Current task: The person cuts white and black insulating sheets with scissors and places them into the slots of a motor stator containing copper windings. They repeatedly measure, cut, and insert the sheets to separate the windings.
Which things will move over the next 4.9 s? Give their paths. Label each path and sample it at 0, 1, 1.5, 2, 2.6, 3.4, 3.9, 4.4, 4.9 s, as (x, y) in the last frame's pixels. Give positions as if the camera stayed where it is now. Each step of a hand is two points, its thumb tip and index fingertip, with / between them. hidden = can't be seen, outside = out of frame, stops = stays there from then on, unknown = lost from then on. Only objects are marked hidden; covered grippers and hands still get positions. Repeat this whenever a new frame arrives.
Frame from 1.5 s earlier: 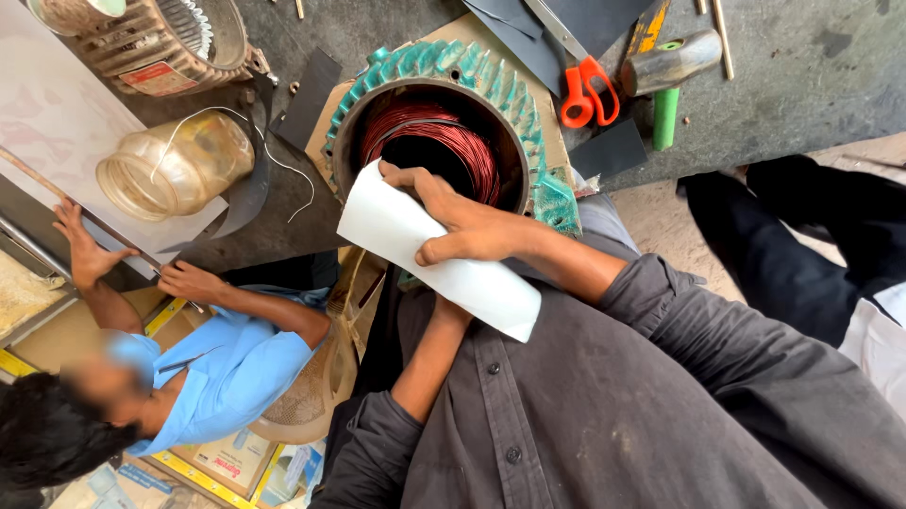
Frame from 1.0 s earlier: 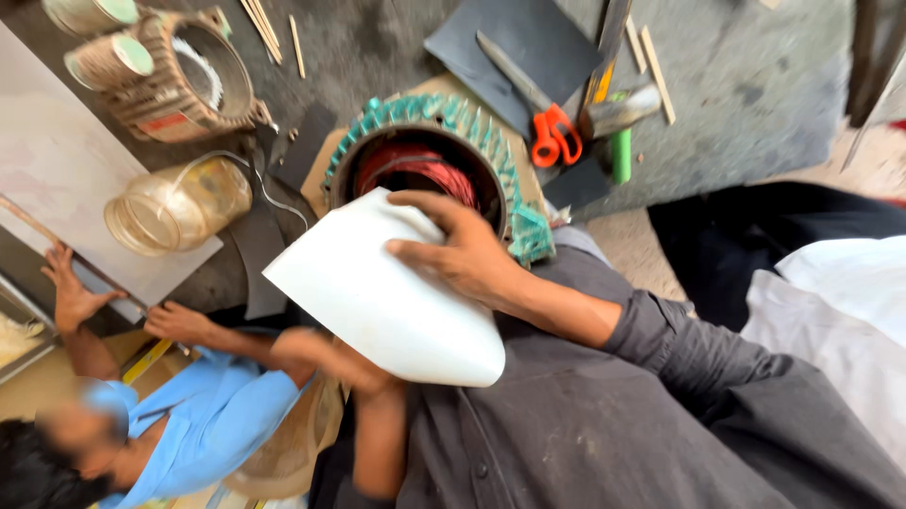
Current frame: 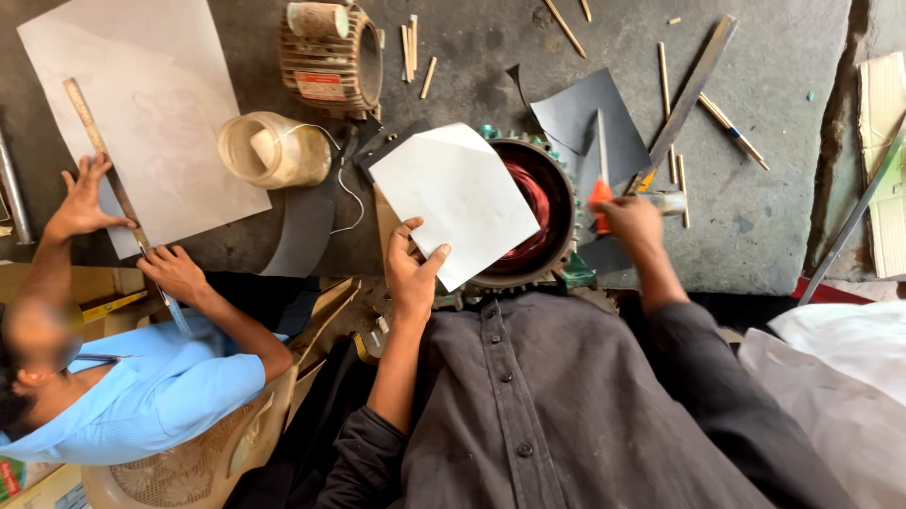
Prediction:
white insulating sheet: (454, 202) (431, 201) (429, 193) (427, 192) (428, 189) (422, 189) (420, 187) (444, 174) (649, 132)
orange-handled scissors: (602, 181) (458, 321) (445, 308) (449, 306) (446, 298) (442, 268) (450, 242) (479, 203) (691, 144)
left hand: (446, 248)/(423, 220) (423, 242)/(401, 190) (421, 244)/(395, 190) (419, 242)/(391, 188) (416, 240)/(389, 183) (412, 245)/(391, 179) (415, 251)/(394, 181) (434, 241)/(423, 166) (604, 175)/(639, 101)
right hand: (595, 203)/(608, 209) (493, 333)/(498, 338) (480, 317)/(486, 327) (481, 316)/(485, 326) (474, 315)/(483, 325) (463, 282)/(475, 299) (472, 259)/(479, 277) (489, 219)/(493, 246) (692, 152)/(661, 168)

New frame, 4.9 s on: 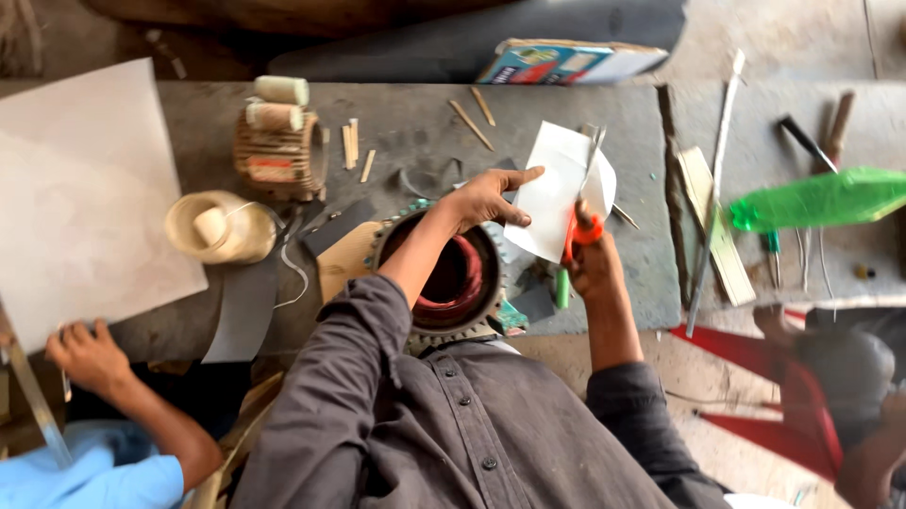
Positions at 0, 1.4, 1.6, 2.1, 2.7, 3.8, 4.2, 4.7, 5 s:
white insulating sheet: (555, 191) (454, 303) (438, 316) (442, 321) (419, 322) (458, 294) (458, 297) (454, 288) (443, 277)
orange-handled scissors: (585, 198) (579, 245) (579, 245) (579, 245) (579, 245) (579, 245) (579, 245) hidden hidden
left hand: (528, 223)/(544, 171) (443, 298)/(461, 293) (409, 271)/(412, 255) (399, 272)/(405, 272) (408, 284)/(402, 268) (464, 344)/(443, 305) (466, 308)/(447, 294) (468, 274)/(440, 276) (452, 266)/(435, 285)
right hand: (587, 203)/(567, 218) (479, 259)/(480, 251) (467, 268)/(468, 260) (428, 279)/(421, 261) (413, 288)/(415, 271) (465, 292)/(456, 280) (447, 317)/(451, 292) (447, 317)/(455, 277) (447, 301)/(451, 266)

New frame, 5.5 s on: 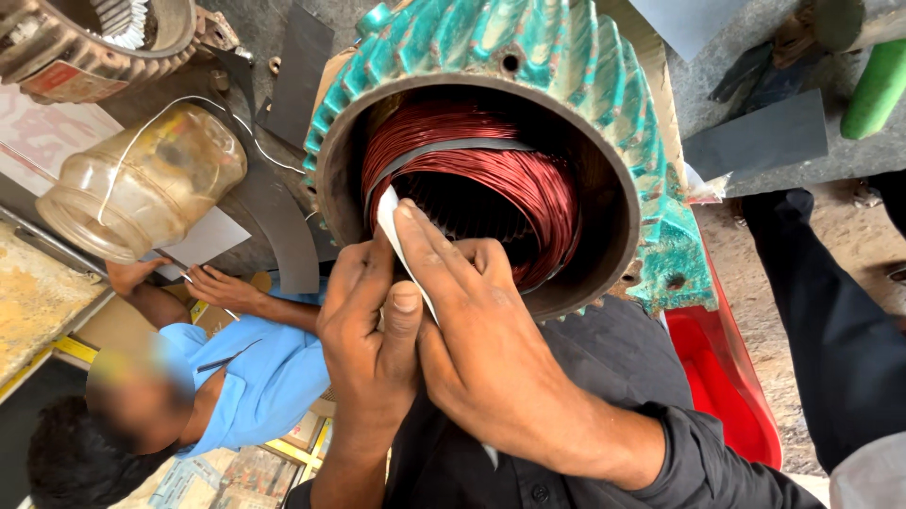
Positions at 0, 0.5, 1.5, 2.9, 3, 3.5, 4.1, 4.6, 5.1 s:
white insulating sheet: (405, 262) (392, 236) (459, 285) (415, 245) (410, 246) (368, 172) (368, 133) (438, 81) (407, 89)
left hand: (406, 293)/(395, 230) (420, 277)/(399, 232) (406, 187)/(396, 187) (369, 219)/(348, 200) (375, 218)/(353, 195) (352, 194)/(343, 175) (369, 170)/(360, 158) (390, 67)/(383, 59) (365, 118)/(351, 102)
right hand: (424, 311)/(402, 203) (426, 300)/(431, 202) (512, 335)/(516, 241) (376, 165)/(369, 154) (374, 164)/(351, 153) (374, 137)/(394, 125) (378, 119)/(395, 99) (427, 92)/(482, 89) (452, 131)/(463, 84)

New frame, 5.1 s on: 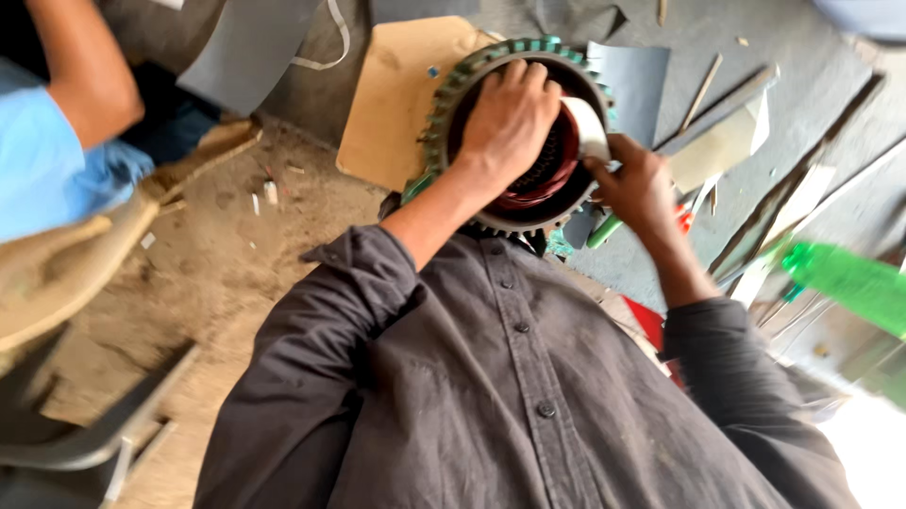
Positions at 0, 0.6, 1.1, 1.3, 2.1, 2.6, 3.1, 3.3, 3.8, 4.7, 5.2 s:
white insulating sheet: (585, 124) (575, 146) (570, 147) (569, 143) (587, 167) (588, 176) (572, 159) (551, 150) (569, 147) (596, 156) (592, 157)
left hand: (533, 106)/(536, 93) (559, 121)/(576, 136) (552, 127)/(560, 122) (549, 125)/(564, 123) (569, 147)/(587, 154) (590, 159)/(595, 167) (516, 151)/(537, 134) (507, 154)/(536, 134) (535, 121)/(535, 116) (566, 115)/(572, 114) (577, 119)/(569, 122)
right hand: (588, 159)/(596, 146) (590, 178)/(595, 158) (588, 182)/(584, 166) (592, 181)/(583, 176) (599, 181)/(595, 164) (584, 197)/(590, 187) (591, 196)/(610, 175) (574, 174)/(573, 177) (573, 157)/(575, 177) (595, 163)/(598, 185) (580, 183)/(590, 191)

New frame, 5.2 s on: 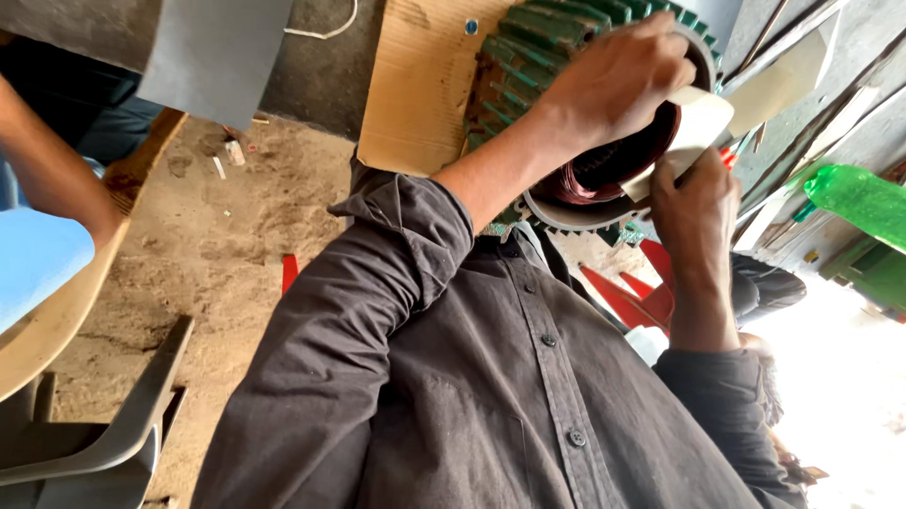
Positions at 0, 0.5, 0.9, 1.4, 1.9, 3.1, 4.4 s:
white insulating sheet: (688, 130) (693, 136) (689, 151) (691, 141) (644, 165) (687, 104) (625, 142)
black insulating strip: (212, 57) (212, 57) (212, 57) (212, 57) (212, 57) (212, 57) (245, 26)
left hand: (685, 85)/(664, 84) (708, 73)/(664, 88) (698, 72)/(666, 90) (692, 77)/(670, 91) (721, 84)/(732, 69) (685, 60)/(651, 67) (232, 86)/(199, 78)
right hand: (665, 160)/(672, 167) (662, 171)/(664, 164) (656, 175)/(668, 184) (659, 171)/(666, 174) (694, 129)/(690, 142) (693, 154)/(677, 168) (671, 205)/(663, 208)

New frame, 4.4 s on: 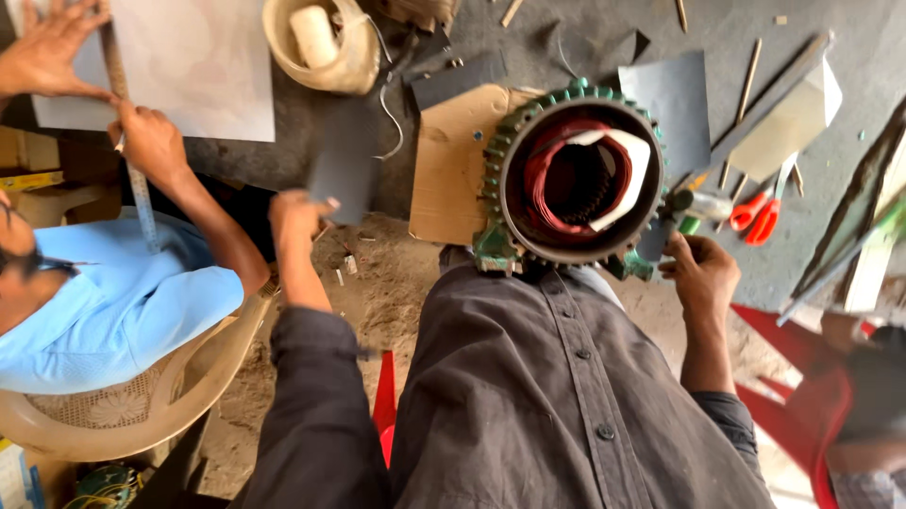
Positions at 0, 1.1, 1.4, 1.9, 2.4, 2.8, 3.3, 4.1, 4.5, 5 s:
orange-handled scissors: (764, 204) (755, 223) (724, 269) (789, 132) (756, 84) (646, 152) (777, 64) (706, 84) (632, 132) (568, 234)
black insulating strip: (344, 160) (550, 211) (552, 207) (609, 235) (583, 215) (466, 187) (613, 213) (545, 196) (473, 135) (391, 79)
left hand: (334, 201)/(316, 201) (488, 244)/(483, 209) (480, 222)/(468, 197) (489, 189)/(490, 175) (592, 270)/(591, 232) (567, 179)/(558, 164) (494, 200)/(486, 182) (478, 228)/(455, 202) (457, 165)/(427, 161) (437, 140)/(383, 113)
right hand: (677, 236)/(676, 243) (738, 235)/(786, 245) (728, 276)/(727, 289) (750, 250)/(711, 213) (688, 197)/(705, 171) (636, 256)/(620, 238) (721, 192)/(734, 164) (650, 187)/(661, 180) (593, 250)/(585, 245) (579, 359)/(566, 320)

